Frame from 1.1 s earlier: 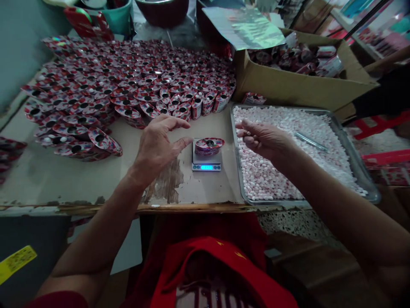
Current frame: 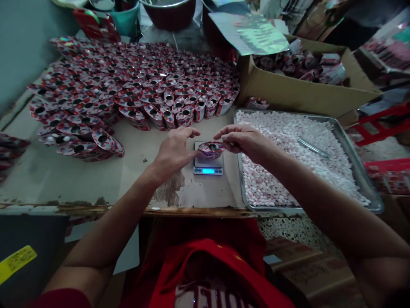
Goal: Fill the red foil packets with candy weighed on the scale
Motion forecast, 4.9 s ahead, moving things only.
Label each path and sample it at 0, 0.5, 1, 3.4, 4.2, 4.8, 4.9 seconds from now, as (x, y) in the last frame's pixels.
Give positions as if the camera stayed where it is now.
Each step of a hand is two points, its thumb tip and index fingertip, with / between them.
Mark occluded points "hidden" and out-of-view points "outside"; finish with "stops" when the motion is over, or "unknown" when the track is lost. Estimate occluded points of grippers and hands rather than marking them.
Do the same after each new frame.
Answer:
red foil packet: (210, 150) (213, 149) outside hidden hidden hidden hidden
left hand: (201, 152)/(200, 136) (216, 159)/(215, 145) outside unknown
right hand: (222, 141)/(217, 138) (218, 132)/(224, 133) (185, 140)/(183, 144) (241, 123)/(238, 120) (299, 128)/(301, 133) (299, 128)/(306, 132) (296, 128)/(302, 129)

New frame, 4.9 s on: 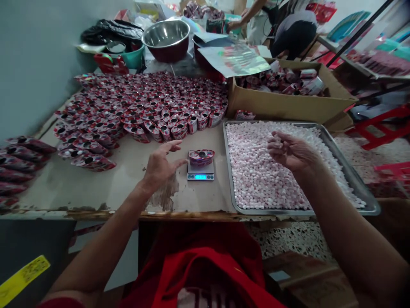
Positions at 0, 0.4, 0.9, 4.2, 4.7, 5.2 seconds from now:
red foil packet: (93, 163) (93, 163) (93, 163) (136, 157) (202, 158) (201, 158)
left hand: (186, 159)/(181, 143) (188, 162)/(184, 148) (174, 161)/(170, 147) (139, 159)/(136, 160) (200, 162)/(200, 155) (169, 145)/(167, 143)
right hand: (274, 135)/(278, 135) (217, 143)/(220, 146) (200, 157)/(199, 155) (249, 108)/(250, 106) unknown

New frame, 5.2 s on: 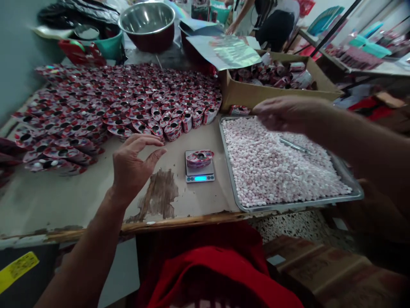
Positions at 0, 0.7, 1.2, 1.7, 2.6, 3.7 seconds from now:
red foil packet: (200, 159) (200, 159) (225, 138) (259, 126) (198, 156) (197, 158)
handful of pale pink candies: hidden hidden hidden (256, 138) (240, 145) (220, 144)
left hand: (165, 149)/(163, 146) (189, 171)/(180, 149) (219, 142)/(224, 135) (247, 129)/(255, 126) (200, 163)/(192, 148) (178, 158)/(173, 139)
right hand: (240, 125)/(251, 124) (211, 141)/(215, 139) (266, 127)/(261, 125) (261, 132)/(260, 124) (237, 136)/(241, 136) (210, 141)/(217, 142)

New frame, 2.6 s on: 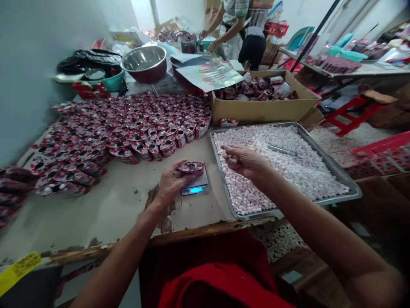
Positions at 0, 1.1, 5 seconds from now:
red foil packet: (61, 188) (61, 188) (49, 200)
handful of pale pink candies: (227, 156) (207, 157) hidden
left hand: (194, 176)/(186, 162) (173, 173)/(166, 156) (71, 196)/(48, 197)
right hand: (223, 148)/(227, 148) (197, 155)/(204, 155) (223, 155)/(226, 149)

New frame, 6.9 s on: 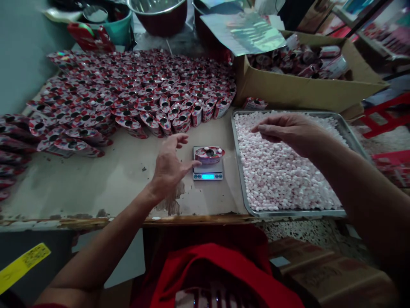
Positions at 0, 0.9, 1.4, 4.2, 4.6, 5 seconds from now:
red foil packet: (77, 148) (77, 148) (77, 148) (77, 148) (134, 150) (210, 152)
left hand: (198, 162)/(189, 139) (223, 137)/(222, 137) (211, 113)/(210, 108) unknown
right hand: (256, 132)/(255, 136) (235, 146)/(231, 145) (283, 140)/(277, 139) (265, 130)/(262, 128) (268, 144)/(264, 137) (274, 148)/(270, 143)

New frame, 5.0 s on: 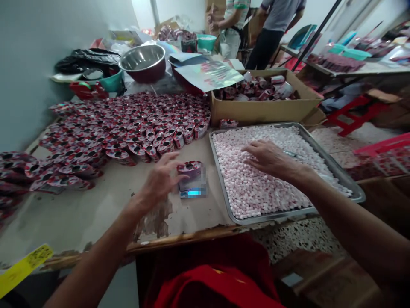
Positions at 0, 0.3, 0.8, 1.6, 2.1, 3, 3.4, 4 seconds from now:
red foil packet: (190, 170) (189, 172) (189, 172) (189, 170) (247, 134) (203, 149) (190, 173) (189, 175)
handful of pale pink candies: hidden hidden hidden hidden (254, 148) (242, 152) (219, 163) (210, 161)
left hand: (184, 173)/(184, 167) (150, 174)/(149, 175) (160, 171)/(158, 164) (187, 179)/(182, 161) (245, 140)/(252, 138) (211, 156)/(201, 145) (195, 178)/(187, 165) (164, 171)/(159, 162)
right hand: (244, 159)/(242, 155) (251, 160)/(249, 163) (268, 144)/(266, 145) (202, 158)/(203, 156) (258, 141)/(253, 140) (240, 149)/(241, 141) (214, 160)/(214, 153) (205, 156)/(202, 155)

